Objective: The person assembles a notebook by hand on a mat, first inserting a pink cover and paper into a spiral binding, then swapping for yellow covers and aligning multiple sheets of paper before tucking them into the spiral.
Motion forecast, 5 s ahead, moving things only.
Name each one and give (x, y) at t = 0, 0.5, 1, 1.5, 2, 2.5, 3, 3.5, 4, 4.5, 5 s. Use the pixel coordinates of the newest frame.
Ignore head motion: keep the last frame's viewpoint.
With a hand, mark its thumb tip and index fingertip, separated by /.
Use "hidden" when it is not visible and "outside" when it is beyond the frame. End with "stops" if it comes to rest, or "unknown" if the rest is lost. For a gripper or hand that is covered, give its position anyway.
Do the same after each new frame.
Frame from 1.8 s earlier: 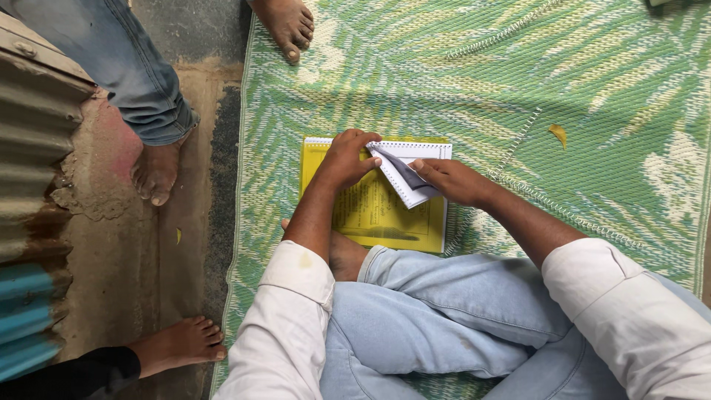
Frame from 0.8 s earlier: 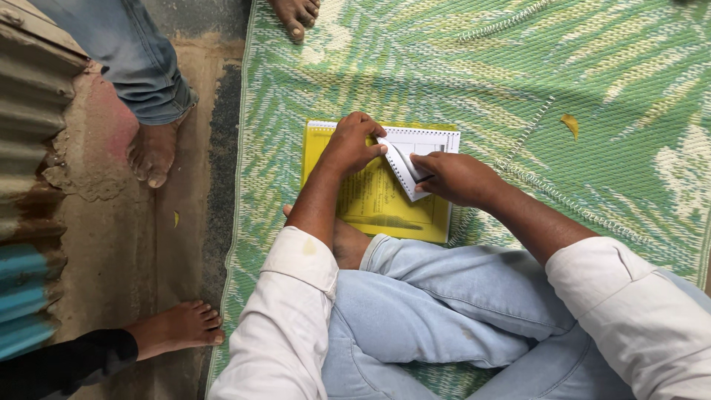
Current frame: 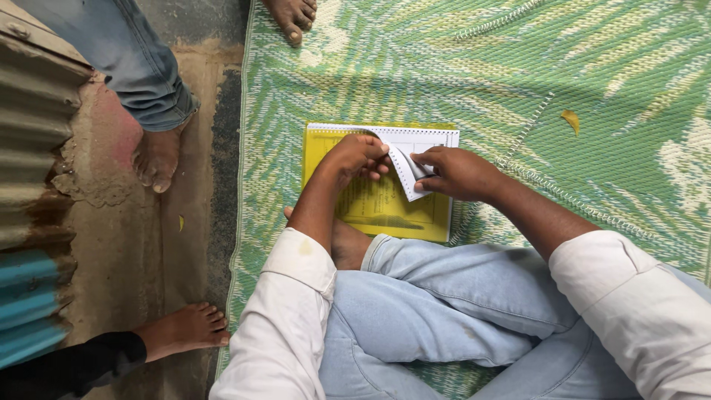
stack of punched white sheets: (407, 157) (406, 157) (406, 157) (407, 157) (410, 151) (406, 157) (404, 154) (410, 142) (420, 150) (419, 151) (419, 156)
left hand: (387, 147)/(386, 153) (388, 145)/(387, 150) (388, 145)/(388, 150) (389, 143)/(390, 148) (390, 146)/(389, 150) (393, 150)/(393, 158) (394, 154)/(390, 160) (389, 154)/(388, 160) (392, 147)/(381, 118) (391, 153)/(400, 129) (390, 151)/(391, 145)
right hand: (417, 190)/(413, 158) (418, 185)/(414, 157) (421, 182)/(414, 157) (423, 182)/(416, 160) (423, 171)/(417, 160) (419, 186)/(410, 155) (408, 194)/(408, 148) (429, 161)/(417, 142) (437, 144)/(438, 133) (448, 148)/(440, 135) (447, 139)/(444, 128)

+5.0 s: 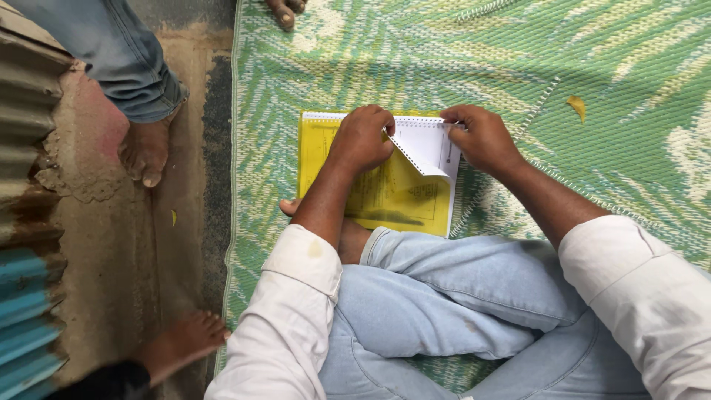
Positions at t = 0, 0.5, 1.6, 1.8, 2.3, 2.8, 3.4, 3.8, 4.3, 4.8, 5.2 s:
yellow plastic cover sheet: (374, 184) (375, 184) (373, 186) (373, 187) (374, 186) (374, 186) (375, 186) (375, 186) (378, 192) (377, 200) (376, 191)
stack of punched white sheets: (418, 144) (417, 146) (416, 147) (416, 148) (417, 147) (417, 147) (417, 148) (417, 149) (409, 146) (400, 156) (396, 147)
left hand: (388, 139)/(389, 133) (385, 154)/(387, 143) (383, 161)/(385, 150) (384, 160)/(385, 149) (386, 161)/(386, 149) (385, 157)/(386, 148) (385, 158)/(384, 147) (386, 158)/(385, 147) (394, 159)/(380, 153) (379, 170)/(375, 163) (376, 150)/(377, 140)
right hand: (448, 127)/(444, 115) (447, 129)/(446, 117) (454, 136)/(441, 122) (453, 137)/(440, 123) (450, 139)/(444, 127) (444, 134)/(447, 131) (461, 126)/(453, 127) (456, 130)/(452, 128) (450, 148)/(453, 141) (445, 132)/(446, 125) (452, 161)/(446, 160)

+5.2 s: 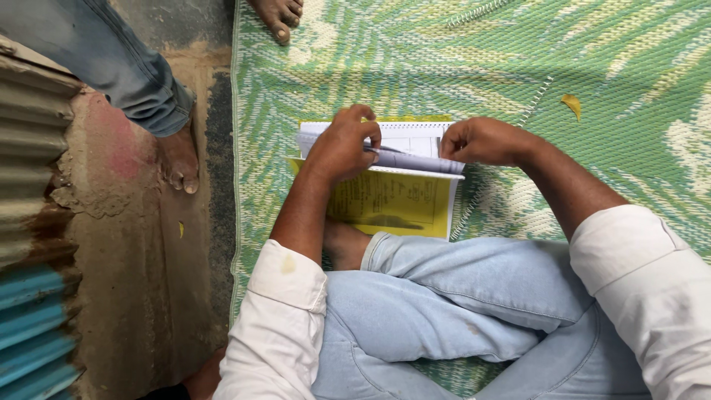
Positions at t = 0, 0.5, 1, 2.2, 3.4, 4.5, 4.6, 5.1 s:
yellow plastic cover sheet: (377, 197) (375, 211) (375, 214) (379, 204) (377, 208) stops
left hand: (375, 156)/(375, 146) (365, 184)/(368, 173) (363, 193)/(370, 181) (367, 161)/(382, 142) (373, 181)/(389, 131) (373, 186)/(390, 131) (373, 185)/(389, 137) (372, 184)/(384, 143)
right hand: (451, 163)/(445, 162) (444, 143)/(445, 115) (446, 157)/(441, 153) (439, 130)/(432, 142) (453, 148)/(434, 140) (453, 136)/(449, 131) stops

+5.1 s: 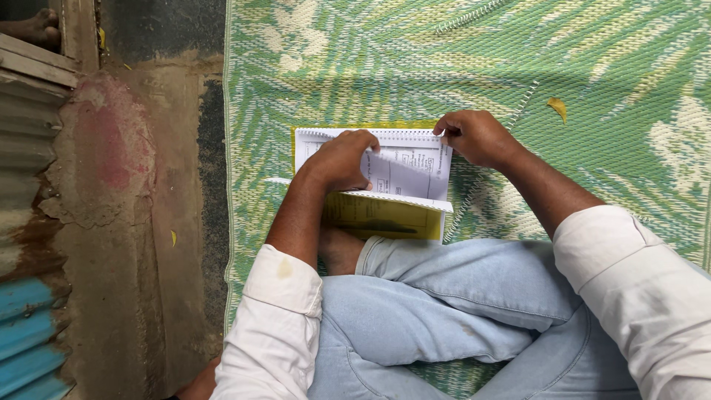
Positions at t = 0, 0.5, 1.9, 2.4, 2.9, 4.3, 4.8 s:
yellow plastic cover sheet: (370, 213) (371, 214) (399, 224) (397, 230) (387, 205) (374, 195) (395, 221)
stack of punched white sheets: (384, 170) (387, 168) (377, 169) (388, 170) (385, 151) (398, 151) (370, 173)
left hand: (365, 189)/(376, 148) (369, 189)/(382, 132) (368, 225)/(368, 206) (375, 214)/(379, 196) (394, 203)/(400, 169) (364, 179)/(378, 160) (367, 225)/(368, 223)

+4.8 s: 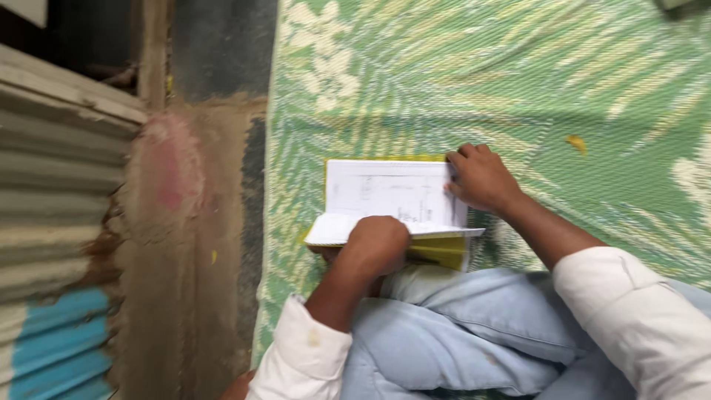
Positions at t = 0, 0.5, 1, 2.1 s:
yellow plastic cover sheet: (418, 248) (419, 252) (424, 251) (393, 280)
stack of punched white sheets: (394, 201) (393, 202) (393, 202) (407, 222)
left hand: (391, 251)/(392, 249) (395, 252)/(397, 246) (400, 247)/(402, 243) (399, 203)/(391, 236)
right hand: (449, 187)/(450, 159) (453, 187)/(426, 167) (455, 197)/(424, 185) (462, 232)/(447, 223)

